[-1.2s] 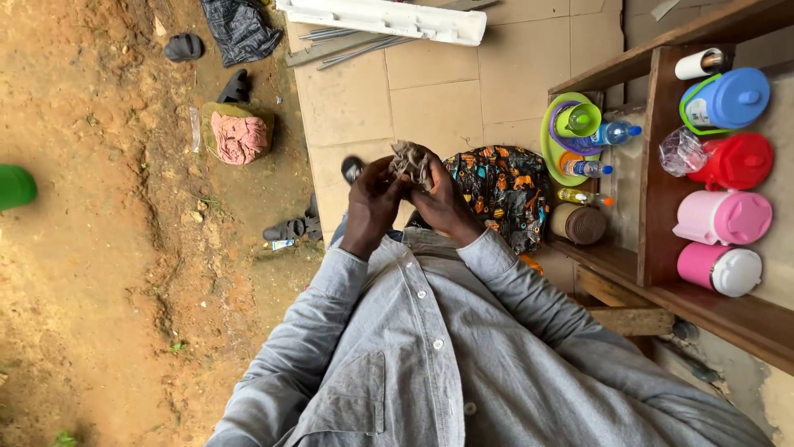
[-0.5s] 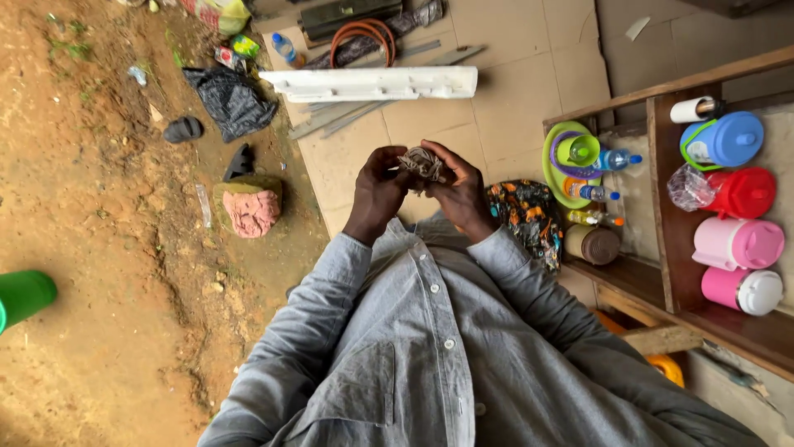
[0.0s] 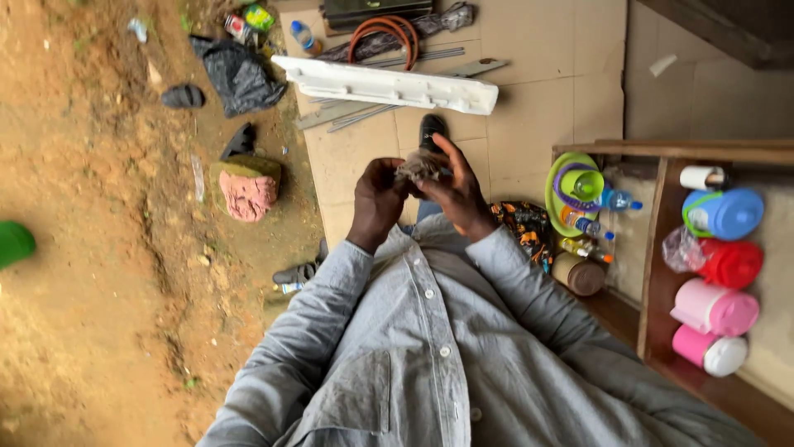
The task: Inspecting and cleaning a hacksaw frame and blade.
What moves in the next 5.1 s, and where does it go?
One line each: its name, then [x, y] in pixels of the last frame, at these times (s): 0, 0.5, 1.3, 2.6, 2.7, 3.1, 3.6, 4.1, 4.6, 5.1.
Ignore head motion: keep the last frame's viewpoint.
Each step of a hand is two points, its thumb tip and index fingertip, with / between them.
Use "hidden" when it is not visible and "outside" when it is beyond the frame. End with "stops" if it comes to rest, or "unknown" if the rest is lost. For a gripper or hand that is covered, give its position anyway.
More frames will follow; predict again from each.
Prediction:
crumpled grey-brown rag: [423, 169] [443, 59] [426, 66] [408, 112] [411, 111] [452, 96] [447, 76] [438, 42] [431, 55] [372, 124]
long white styrofoam packing piece: [387, 86] [387, 86] [387, 86] [389, 84] [392, 77] [433, 44] [485, 16] outside [335, 46] [311, 83]
left hand: [407, 176]/[404, 163] [431, 71]/[429, 58] [408, 52]/[417, 64] [384, 94]/[374, 101] [385, 97]/[374, 103] [379, 63]/[376, 80] [374, 11]/[386, 35] [348, 21]/[344, 26] [348, 83]/[323, 83] [280, 174]/[295, 156]
right hand: [423, 182]/[433, 138] [444, 65]/[436, 46] [421, 51]/[419, 52] [418, 97]/[413, 101] [421, 97]/[417, 102] [461, 75]/[456, 77] outside [437, 12]/[422, 3] outside/[404, 19] [378, 100]/[361, 89]

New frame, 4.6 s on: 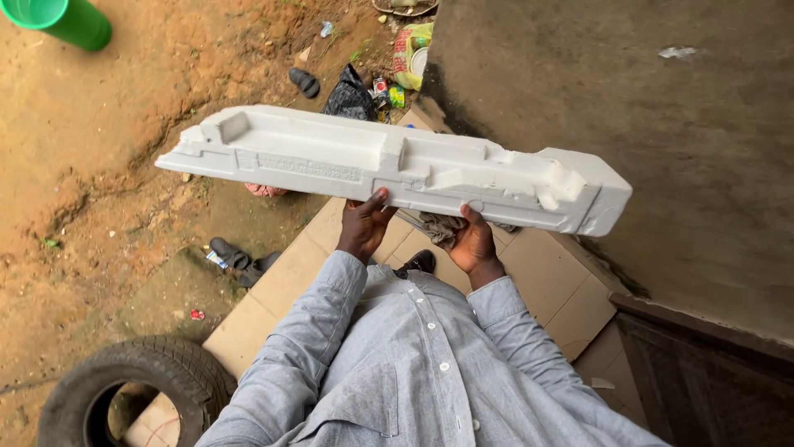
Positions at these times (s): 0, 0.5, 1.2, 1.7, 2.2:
crumpled grey-brown rag: [439, 227] [373, 225] [273, 223] [237, 226] [250, 152]
long white styrofoam packing piece: [397, 168] [361, 171] [201, 189] [187, 195] [209, 122]
left hand: [382, 192]/[371, 176] [290, 196]/[312, 193] [166, 228]/[191, 219] [195, 224]/[208, 219] [165, 172]/[209, 167]
right hand: [465, 207]/[445, 195] [388, 218]/[387, 202] [266, 211]/[276, 192] [218, 192]/[227, 195] [235, 127]/[243, 131]

